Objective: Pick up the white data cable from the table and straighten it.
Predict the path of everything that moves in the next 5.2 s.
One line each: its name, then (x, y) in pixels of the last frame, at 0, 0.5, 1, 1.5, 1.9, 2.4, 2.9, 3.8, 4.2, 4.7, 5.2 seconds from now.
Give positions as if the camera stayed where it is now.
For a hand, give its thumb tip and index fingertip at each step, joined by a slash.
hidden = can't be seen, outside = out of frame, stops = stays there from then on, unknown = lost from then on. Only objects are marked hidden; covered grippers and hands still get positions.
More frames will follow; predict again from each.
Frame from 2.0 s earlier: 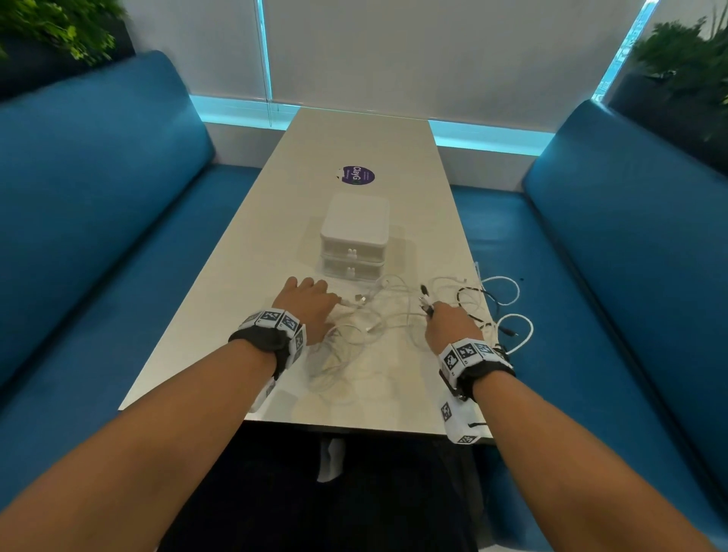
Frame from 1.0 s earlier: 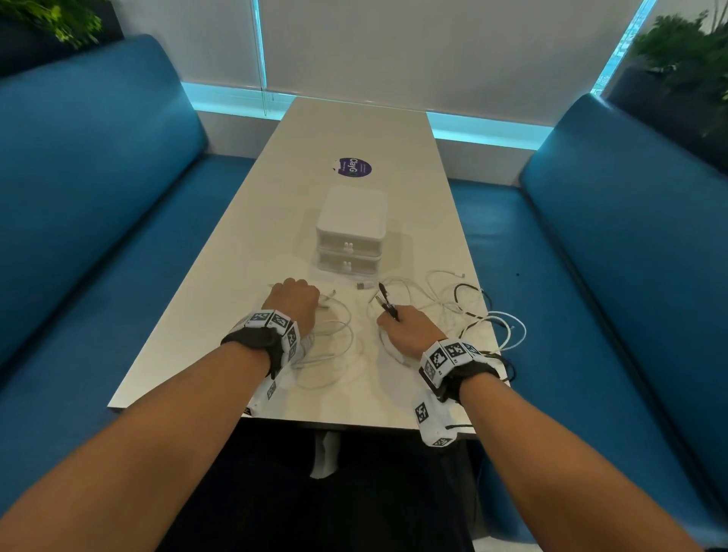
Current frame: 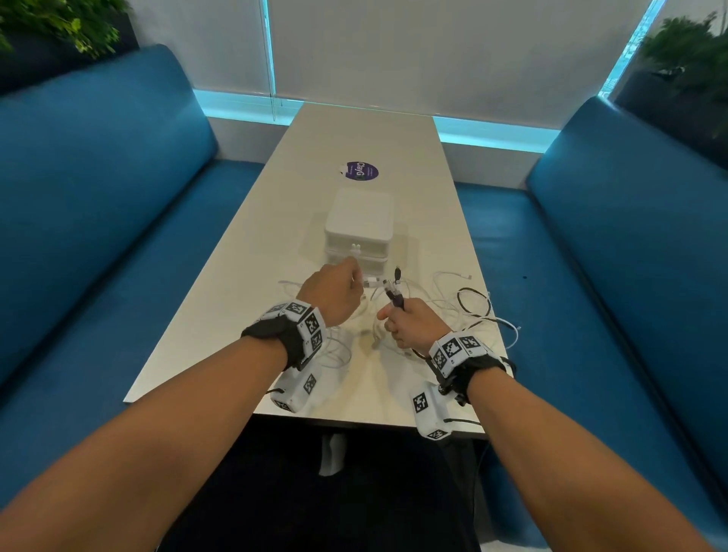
white data cable: (336, 336) (306, 305) (305, 307) (304, 306) (305, 301) (310, 307) (329, 306) (359, 345) (350, 334) (340, 323) (304, 289)
left hand: (354, 283)/(360, 285) (383, 297)/(379, 302) (378, 312)/(376, 330) (372, 314)/(374, 330) (355, 320)/(357, 330) (364, 327)/(360, 338) (367, 316)/(365, 316) (381, 314)/(379, 311) (351, 335)/(363, 331) (374, 316)/(370, 324) (331, 313)/(328, 322)
right hand: (392, 311)/(380, 321) (388, 296)/(385, 308) (383, 294)/(382, 308) (377, 301)/(380, 320) (399, 288)/(395, 299) (378, 274)/(375, 293) (388, 297)/(386, 308) (396, 302)/(387, 313) (392, 290)/(386, 306) (380, 311)/(391, 323) (407, 314)/(416, 318)

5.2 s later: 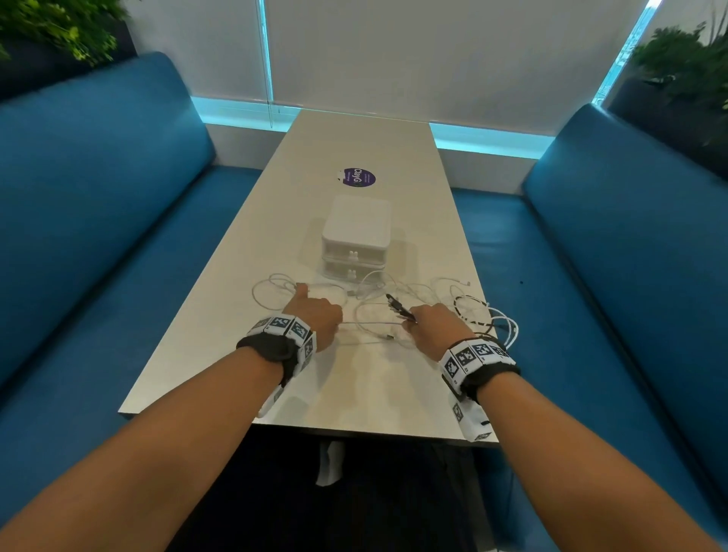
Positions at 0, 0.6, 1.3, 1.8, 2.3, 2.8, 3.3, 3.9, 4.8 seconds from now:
white data cable: (301, 297) (313, 305) (315, 319) (319, 323) (318, 317) (330, 325) (331, 322) (330, 323) (343, 335)
left hand: (329, 320)/(326, 330) (362, 330)/(365, 342) (346, 336)/(343, 347) (365, 333)/(358, 346) (343, 325)/(342, 329) (366, 320)/(366, 328) (358, 321)/(357, 330) (351, 323)/(347, 330) (356, 325)/(360, 331)
right hand: (405, 321)/(414, 325) (380, 324)/(379, 333) (422, 299)/(426, 308) (383, 321)/(383, 328) (411, 319)/(413, 325) (387, 323)/(390, 332) (401, 316)/(402, 319) (409, 317)/(411, 322) (403, 317)/(405, 323)

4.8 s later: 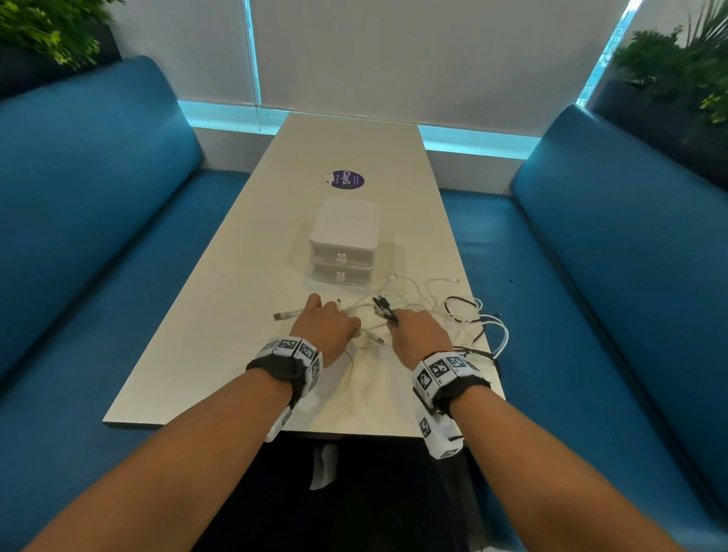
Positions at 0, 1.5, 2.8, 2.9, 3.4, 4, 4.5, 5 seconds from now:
white data cable: (332, 337) (330, 359) (338, 361) (336, 361) (349, 321) (368, 320) (367, 328) (364, 326)
left hand: (344, 327)/(349, 333) (343, 337)/(334, 339) (331, 315)/(331, 318) (336, 315)/(336, 317) (331, 307)/(328, 276) (369, 321)/(357, 330) (340, 330)/(341, 337) (346, 331)/(346, 335)
right hand: (392, 318)/(394, 324) (374, 336)/(378, 339) (376, 322)/(372, 332) (365, 321)/(372, 337) (373, 311)/(374, 318) (384, 302)/(384, 303) (392, 308)/(390, 318) (398, 301)/(397, 315)

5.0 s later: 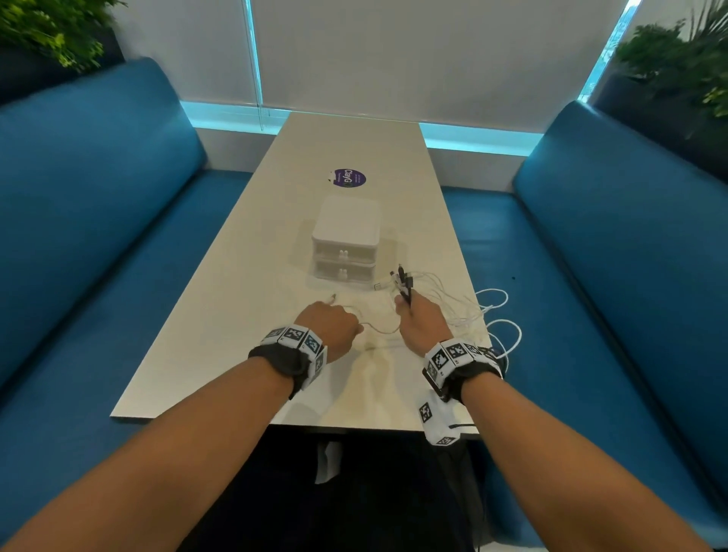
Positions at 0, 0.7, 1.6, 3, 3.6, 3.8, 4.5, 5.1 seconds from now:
left hand: (348, 326)/(348, 331) (347, 318)/(335, 330) (338, 320)/(330, 330) (362, 321)/(353, 326) (349, 317)/(344, 321) (341, 322)/(338, 322) (350, 333)/(351, 340) (347, 316)/(345, 322)
right hand: (399, 297)/(399, 311) (405, 317)/(412, 324) (406, 319)/(410, 326) (377, 319)/(382, 325) (398, 312)/(406, 319) (410, 318)/(417, 325) (397, 303)/(398, 296) (389, 316)/(391, 322)

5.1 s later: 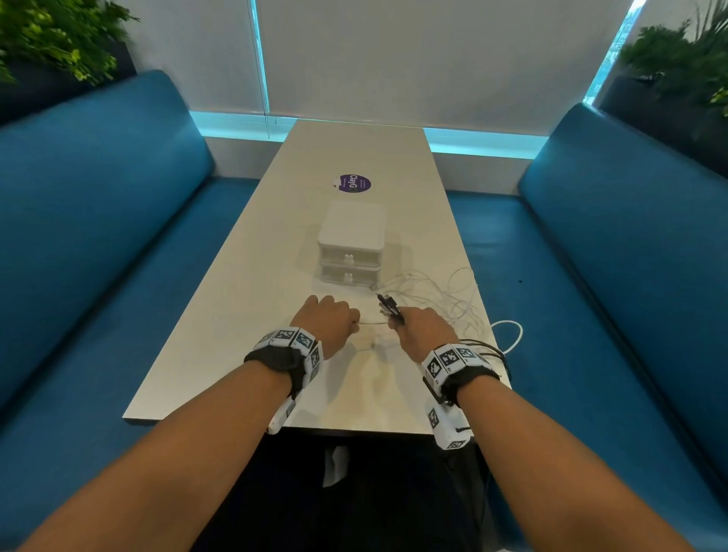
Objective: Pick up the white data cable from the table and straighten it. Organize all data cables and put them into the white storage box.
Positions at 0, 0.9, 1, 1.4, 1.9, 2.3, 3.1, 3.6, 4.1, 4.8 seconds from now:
bundle of black and white data cables: (457, 321) (462, 317) (455, 316) (428, 315) (420, 318) (415, 314) (406, 309) (394, 308) (388, 314) (349, 308)
white data cable: (370, 324) (369, 342) (371, 344) hidden hidden hidden hidden hidden hidden hidden
left hand: (353, 319)/(350, 325) (351, 329)/(356, 314) (360, 304)/(368, 292) (372, 280)/(360, 298) (368, 285)/(352, 308) (347, 273)/(330, 301) (334, 269)/(323, 289) (324, 277)/(310, 317) (347, 277)/(341, 299) (274, 256)/(282, 260)
right hand: (394, 319)/(396, 326) (398, 310)/(405, 324) (389, 312)/(393, 326) (358, 315)/(358, 330) (347, 329)/(354, 337) (340, 319)/(359, 327) (351, 313)/(362, 316) (355, 303)/(364, 315) (344, 308)/(345, 313) (375, 327)/(387, 313)

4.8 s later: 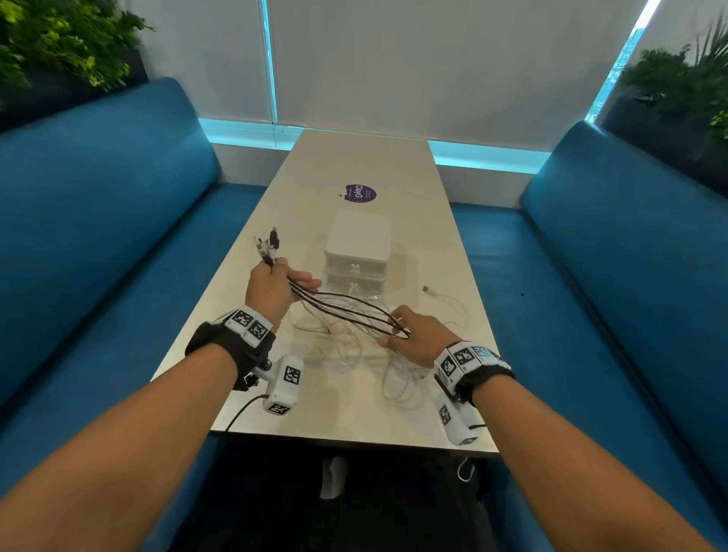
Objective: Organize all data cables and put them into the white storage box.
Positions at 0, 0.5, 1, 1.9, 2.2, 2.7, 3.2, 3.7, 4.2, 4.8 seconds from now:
bundle of black and white data cables: (355, 318) (350, 334) (340, 339) (344, 342) (345, 333) (358, 331) (359, 339) (331, 339) (334, 338) (365, 337)
left hand: (283, 264)/(290, 269) (273, 266)/(277, 276) (259, 255)/(260, 269) (255, 254)/(260, 266) (236, 248)/(241, 259) (229, 243)/(233, 253) (245, 240)/(250, 250) (246, 249)/(252, 265) (229, 241)/(232, 253) (244, 236)/(245, 246)
right hand: (380, 338)/(392, 323) (399, 330)/(417, 333) (393, 342)/(402, 351) (384, 353)/(384, 331) (432, 360)/(436, 353) (438, 356)/(474, 340) (416, 353)/(421, 329) (355, 323)/(342, 301) (369, 328)/(407, 353) (448, 343)/(473, 346)

